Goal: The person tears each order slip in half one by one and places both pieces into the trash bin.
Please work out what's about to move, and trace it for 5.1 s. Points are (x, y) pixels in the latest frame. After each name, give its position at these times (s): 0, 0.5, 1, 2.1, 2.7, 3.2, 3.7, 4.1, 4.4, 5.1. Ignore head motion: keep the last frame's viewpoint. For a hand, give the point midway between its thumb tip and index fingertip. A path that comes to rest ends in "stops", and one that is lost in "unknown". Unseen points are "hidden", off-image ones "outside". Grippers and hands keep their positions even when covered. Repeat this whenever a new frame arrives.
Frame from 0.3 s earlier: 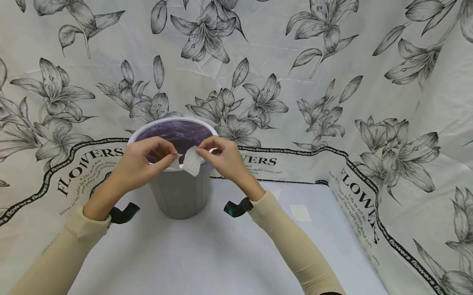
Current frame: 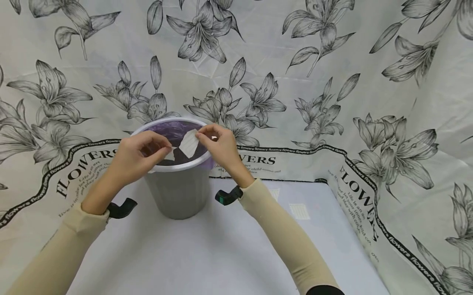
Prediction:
narrow torn half of white order slip: (169, 154) (167, 149) (160, 146) hidden hidden hidden hidden hidden hidden hidden
wide torn half of white order slip: (189, 143) (190, 149) (184, 160) hidden hidden hidden hidden hidden hidden hidden
white paper order slip: (273, 194) (273, 194) (273, 194) (273, 194) (273, 194) (273, 194) (273, 194) (264, 194) (262, 196) (254, 205)
left hand: (178, 150) (172, 149) (166, 145) (202, 183) (223, 212) (228, 219) (231, 221) (232, 219) stops
right hand: (205, 134) (200, 142) (204, 140) (259, 178) (267, 207) (273, 204) (281, 191) (280, 191) (277, 196) (273, 200)

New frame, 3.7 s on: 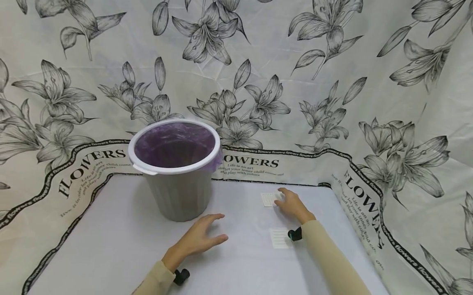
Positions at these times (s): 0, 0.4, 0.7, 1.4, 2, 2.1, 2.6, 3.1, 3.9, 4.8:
white paper order slip: (270, 199) (268, 198) (266, 200) (258, 209) (239, 220) (237, 223) (226, 234) (222, 238) (221, 244) (219, 250)
left hand: (233, 224) (234, 222) (238, 221) (237, 221) (233, 217) (233, 217) (232, 218) (229, 226) (228, 232) (231, 237)
right hand: (284, 194) (283, 194) (280, 199) (276, 203) (256, 212) (253, 213) (243, 223) (239, 228) (237, 228) (234, 240)

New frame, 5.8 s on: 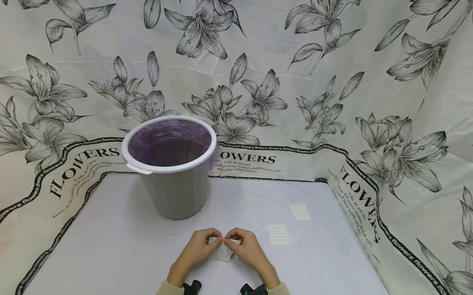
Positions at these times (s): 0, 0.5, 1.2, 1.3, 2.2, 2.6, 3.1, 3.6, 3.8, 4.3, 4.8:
white paper order slip: (220, 251) (219, 251) (219, 251) (219, 251) (219, 243) (224, 228) (224, 225) (225, 221) (225, 224) (223, 228) (224, 230)
left hand: (231, 238) (230, 239) (229, 236) (229, 235) (228, 229) (229, 218) (230, 215) (232, 212) (232, 211) (232, 214) (232, 216)
right hand: (232, 239) (232, 239) (232, 237) (232, 237) (234, 230) (236, 217) (237, 215) (239, 212) (239, 214) (238, 217) (239, 220)

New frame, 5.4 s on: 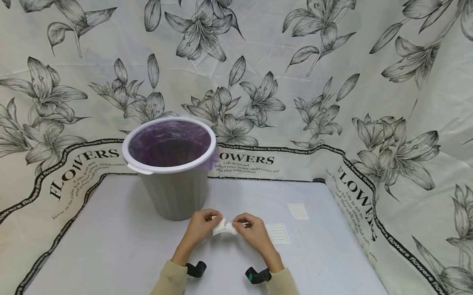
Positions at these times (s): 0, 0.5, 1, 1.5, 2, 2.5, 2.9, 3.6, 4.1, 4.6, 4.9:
white paper order slip: (225, 228) (223, 227) (231, 231) (231, 225) (228, 219) (225, 210) (221, 204) (207, 183) (190, 171) (189, 150) (190, 145)
narrow torn half of white order slip: hidden hidden (214, 223) (209, 225) (203, 222) (195, 222) (186, 222) (166, 197) (162, 170) (156, 163) (155, 151)
left hand: (230, 216) (230, 214) (226, 211) (222, 211) (215, 213) (208, 217) (198, 219) (180, 194) (177, 165) (171, 155) (167, 148)
right hand: (240, 222) (241, 224) (245, 223) (244, 217) (241, 211) (239, 203) (234, 198) (220, 176) (204, 163) (203, 141) (203, 138)

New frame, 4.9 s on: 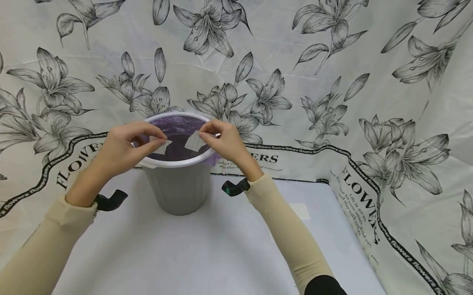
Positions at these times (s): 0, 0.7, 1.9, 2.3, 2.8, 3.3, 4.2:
left hand: (172, 143) (173, 145) (200, 176) (224, 205) (242, 234) (245, 236) (253, 236)
right hand: (208, 135) (205, 137) (221, 141) (245, 160) (260, 195) (277, 221) (290, 224)

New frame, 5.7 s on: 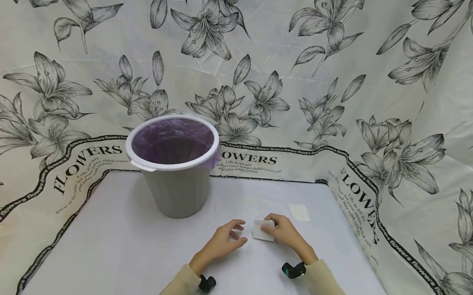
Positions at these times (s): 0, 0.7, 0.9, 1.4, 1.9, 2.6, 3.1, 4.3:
white paper order slip: (263, 230) (247, 226) (245, 227) (238, 232) (232, 231) (231, 231) stops
left hand: (253, 230) (244, 224) (242, 225) (240, 224) (237, 217) stops
right hand: (269, 225) (253, 222) (252, 222) (250, 224) (247, 227) (244, 220) (242, 219) (240, 218)

